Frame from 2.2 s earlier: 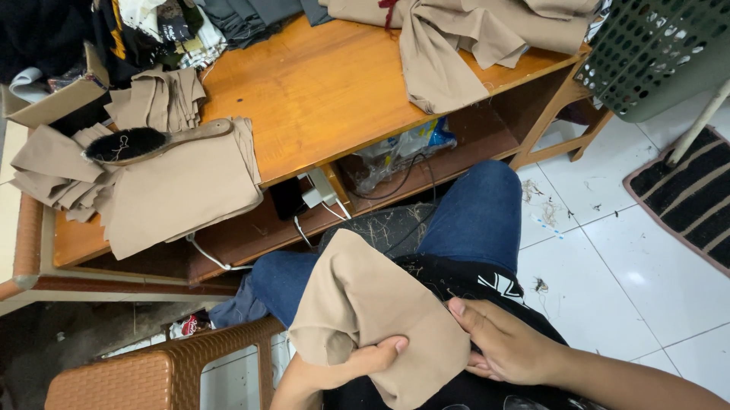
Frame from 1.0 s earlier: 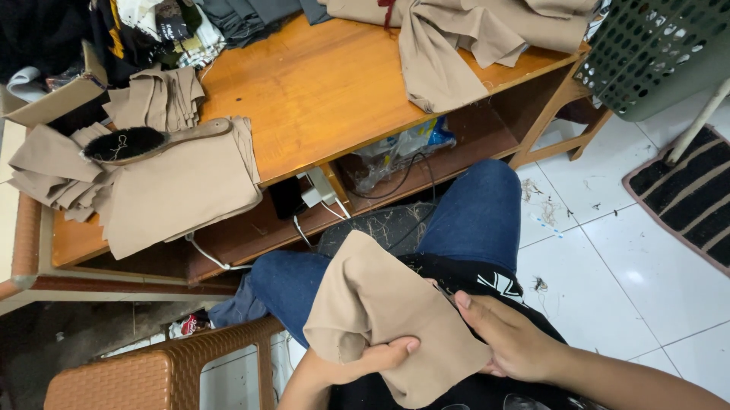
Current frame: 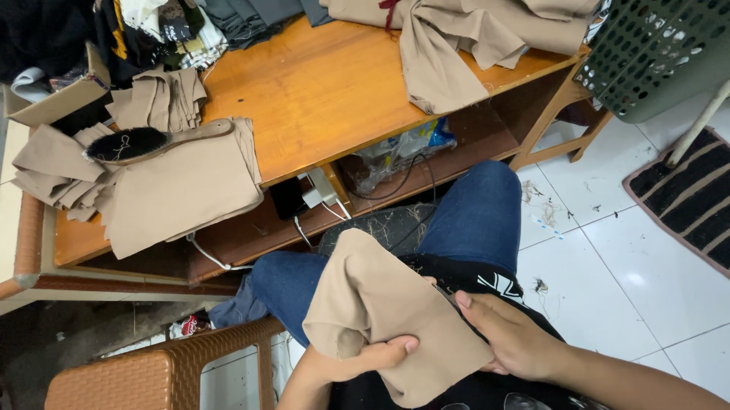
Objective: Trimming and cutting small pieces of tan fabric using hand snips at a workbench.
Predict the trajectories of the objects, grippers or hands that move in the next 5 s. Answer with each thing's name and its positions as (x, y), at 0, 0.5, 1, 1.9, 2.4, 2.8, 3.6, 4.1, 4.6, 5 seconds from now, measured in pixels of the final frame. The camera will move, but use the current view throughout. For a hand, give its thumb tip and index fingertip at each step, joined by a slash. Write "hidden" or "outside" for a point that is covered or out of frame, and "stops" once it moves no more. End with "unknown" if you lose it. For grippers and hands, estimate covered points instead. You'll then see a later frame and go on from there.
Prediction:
tan fabric piece: (394, 315) (394, 317) (405, 340) (401, 316) (395, 309) (389, 311) (394, 317) (395, 315) (383, 319) (385, 320)
black thread snips: (454, 302) (450, 299) (524, 265) (480, 306) (473, 307) (492, 292) (483, 293) (490, 281) (456, 309) (455, 308)
left hand: (413, 340)/(426, 281) (415, 342)/(427, 279) (427, 370)/(437, 286) (369, 291)/(385, 250) (419, 314)/(413, 267) (418, 306)/(410, 311) (396, 290)/(438, 276) (394, 296)/(431, 283) (407, 310)/(428, 282) (407, 309)/(428, 279)
right hand: (458, 293)/(472, 347) (460, 290)/(466, 339) (485, 274)/(473, 277) (451, 324)/(472, 331) (444, 326)/(463, 336) (459, 305)/(458, 310) (450, 306)/(452, 309) (458, 293)/(456, 303) (457, 299)/(446, 335) (456, 297)/(447, 340)

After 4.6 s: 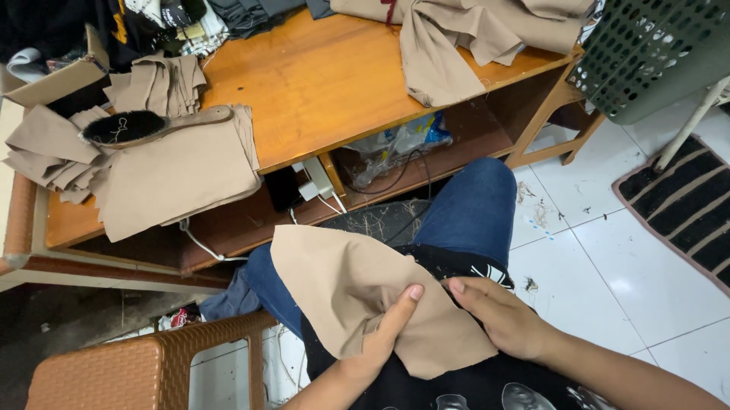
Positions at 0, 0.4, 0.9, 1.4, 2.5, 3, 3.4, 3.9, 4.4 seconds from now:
tan fabric piece: (379, 296) (381, 296) (381, 297) (383, 297) (394, 293) stops
left hand: (403, 286)/(424, 261) (403, 285)/(424, 258) (413, 292)/(417, 254) (415, 289)/(414, 257) (433, 298)/(428, 259) stops
right hand: (451, 279)/(440, 316) (450, 277)/(441, 320) (451, 277)/(435, 320) (451, 276)/(445, 322) (454, 272)/(460, 320) (453, 271)/(458, 324) (453, 272)/(457, 322) (454, 270)/(462, 318) (452, 272)/(454, 322)

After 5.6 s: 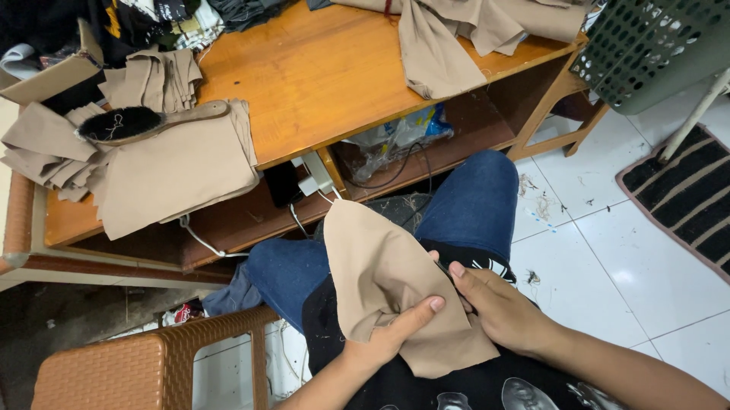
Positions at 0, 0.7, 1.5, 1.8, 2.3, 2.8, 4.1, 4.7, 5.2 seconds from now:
tan fabric piece: (399, 292) (400, 291) (405, 306) (405, 299) (417, 307) (411, 286) (414, 313) (412, 318) (413, 318)
black thread snips: (448, 274) (449, 275) (468, 296) (468, 289) (468, 279) (464, 271) (472, 284) (454, 295) (450, 293)
left hand: (436, 298)/(431, 257) (437, 298)/(433, 258) (353, 273)/(360, 254) (354, 258)/(338, 237) (362, 236)/(351, 252) (354, 227)/(349, 198) (419, 286)/(385, 244) (421, 291)/(370, 264) (422, 290)/(372, 264)
right hand: (454, 265)/(464, 313) (453, 266)/(450, 317) (438, 305)/(425, 299) (440, 301)/(418, 281) (442, 296)/(418, 276) (445, 297)/(424, 272) (448, 307)/(437, 291) (456, 285)/(418, 305) (452, 282)/(438, 327)

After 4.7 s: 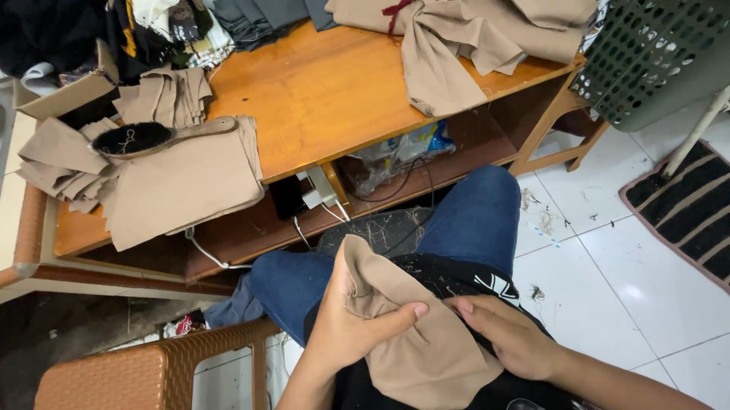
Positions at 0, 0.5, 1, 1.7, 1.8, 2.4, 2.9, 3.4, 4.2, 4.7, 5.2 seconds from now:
left hand: (424, 306)/(374, 278) (425, 305)/(376, 279) (424, 307)/(380, 275) (423, 306)/(380, 274) (423, 307)/(382, 272) (424, 307)/(381, 276) (422, 306)/(382, 275) (422, 305)/(389, 267) (422, 307)/(387, 271) (427, 312)/(393, 265) (432, 311)/(396, 271)
right hand: (459, 300)/(421, 320) (456, 298)/(442, 342) (453, 299)/(445, 343) (451, 297)/(450, 342) (451, 297)/(454, 343) (450, 297)/(451, 342) (451, 295)/(468, 338) (448, 297)/(440, 341) (450, 295)/(466, 337) (449, 296)/(443, 338) (451, 292)/(447, 338)

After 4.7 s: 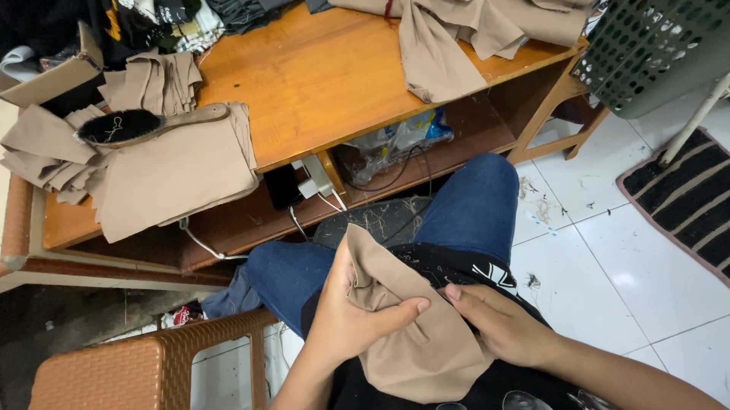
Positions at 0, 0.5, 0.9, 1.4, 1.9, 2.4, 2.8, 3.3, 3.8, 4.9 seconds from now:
tan fabric piece: (414, 325) (417, 323) (418, 324) (418, 324) (418, 324) (424, 326) stops
left hand: (425, 304)/(390, 257) (430, 304)/(393, 263) (431, 305)/(393, 267) (430, 303)/(395, 264) (432, 305)/(397, 263) (442, 315)/(406, 271) (447, 318)/(409, 262) (447, 317)/(409, 272) (445, 305)/(415, 271) (432, 284)/(383, 279)
right hand: (447, 287)/(441, 329) (450, 284)/(444, 329) (448, 285)/(442, 328) (449, 286)/(451, 331) (448, 286)/(458, 328) (449, 285)/(432, 323) (451, 283)/(442, 328) (451, 283)/(441, 329) (453, 279)/(443, 329) (455, 278)/(427, 307)

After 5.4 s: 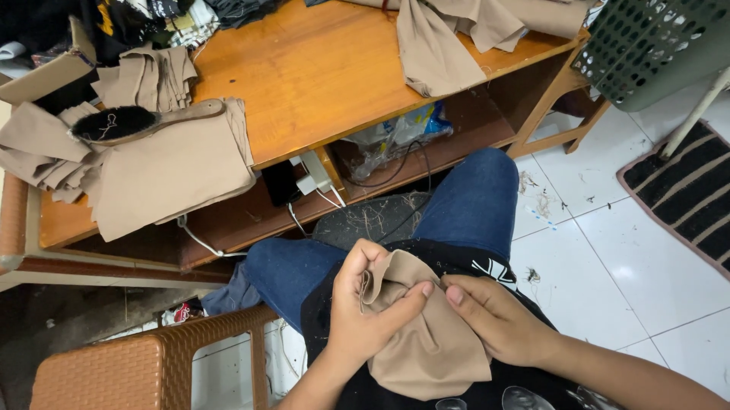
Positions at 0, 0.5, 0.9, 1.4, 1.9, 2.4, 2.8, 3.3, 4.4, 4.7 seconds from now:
left hand: (429, 283)/(386, 280) (431, 283)/(392, 279) (427, 281)/(388, 275) (433, 282)/(389, 280) (433, 283)/(390, 280) (431, 282)/(386, 279) (435, 285)/(393, 276) (439, 288)/(400, 277) (436, 286)/(431, 289) (441, 289)/(431, 292)
right hand: (449, 289)/(450, 320) (454, 281)/(433, 317) (456, 275)/(439, 309) (454, 274)/(437, 321) (453, 275)/(440, 325) (453, 274)/(449, 322) (453, 273)/(453, 317) (453, 272)/(448, 327) (453, 270)/(462, 309) (454, 270)/(457, 309)

